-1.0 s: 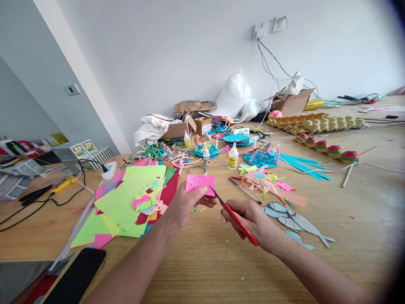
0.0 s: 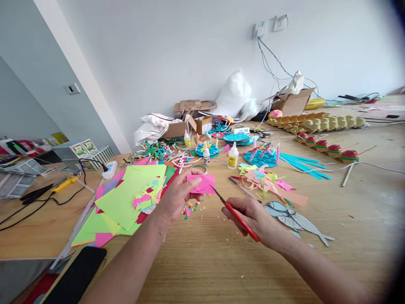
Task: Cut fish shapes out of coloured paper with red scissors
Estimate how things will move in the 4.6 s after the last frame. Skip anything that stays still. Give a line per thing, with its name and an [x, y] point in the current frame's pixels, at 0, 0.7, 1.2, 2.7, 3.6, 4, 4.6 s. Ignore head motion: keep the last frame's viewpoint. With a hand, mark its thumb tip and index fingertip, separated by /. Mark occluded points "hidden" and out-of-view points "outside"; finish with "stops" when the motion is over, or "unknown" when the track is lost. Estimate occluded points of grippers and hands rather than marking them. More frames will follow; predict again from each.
pink paper with fish outline: [202, 184] [202, 191] [202, 188] [211, 198] [211, 200] stops
left hand: [202, 178]/[204, 178] [207, 190]/[200, 190] [205, 185]/[199, 185] [218, 194]/[216, 193] [218, 189]/[220, 197] stops
right hand: [218, 207]/[236, 223] [219, 211]/[228, 226] [220, 207]/[227, 224] [219, 204]/[225, 224] [218, 207]/[227, 227] stops

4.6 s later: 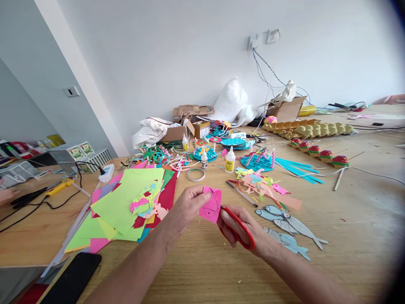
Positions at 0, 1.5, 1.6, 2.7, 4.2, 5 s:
red-handled scissors: [232, 221] [231, 222] [230, 222] [250, 187] [229, 221] [229, 220]
pink paper with fish outline: [211, 204] [207, 209] [207, 209] [218, 198] [196, 184] [195, 184]
left hand: [216, 192]/[218, 201] [213, 195]/[208, 207] [212, 196]/[208, 208] [211, 187]/[213, 195] [210, 191]/[209, 195] [209, 192]/[209, 196]
right hand: [217, 210]/[225, 232] [214, 215]/[224, 231] [214, 215]/[224, 231] [232, 193]/[237, 191] [213, 216]/[226, 229] [212, 216]/[224, 229]

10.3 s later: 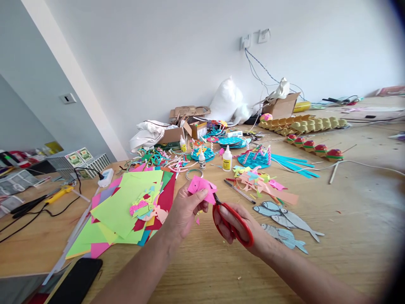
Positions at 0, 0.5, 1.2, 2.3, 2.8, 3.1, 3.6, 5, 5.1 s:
pink paper with fish outline: [202, 188] [205, 190] [204, 191] [205, 193] [205, 193] [206, 194] [205, 193] [210, 199] [210, 200]
left hand: [210, 188]/[206, 192] [212, 190]/[207, 194] [210, 189]/[208, 196] [211, 191]/[209, 198] [211, 191]/[209, 198] [210, 191]/[209, 198] [210, 191]/[209, 198] [211, 192]/[208, 201] [211, 192]/[207, 203]

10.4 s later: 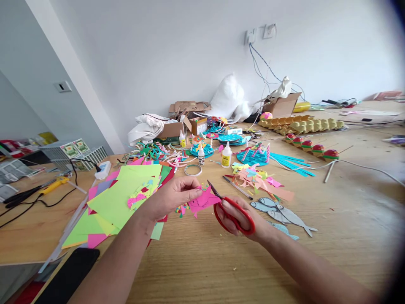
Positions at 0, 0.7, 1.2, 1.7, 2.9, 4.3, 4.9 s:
red-handled scissors: [230, 210] [231, 198] [233, 195] [241, 190] [227, 212] stops
pink paper with fish outline: [203, 200] [206, 212] [209, 206] [213, 192] [193, 181] stops
left hand: [205, 191]/[198, 199] [208, 207]/[217, 202] [213, 201]/[215, 186] [223, 191]/[219, 196] [205, 181]/[204, 185] [205, 183]/[208, 188] [206, 184]/[208, 190]
right hand: [219, 200]/[225, 223] [215, 209]/[220, 205] [215, 207]/[220, 198] [220, 197]/[228, 193] [209, 207]/[222, 222] stops

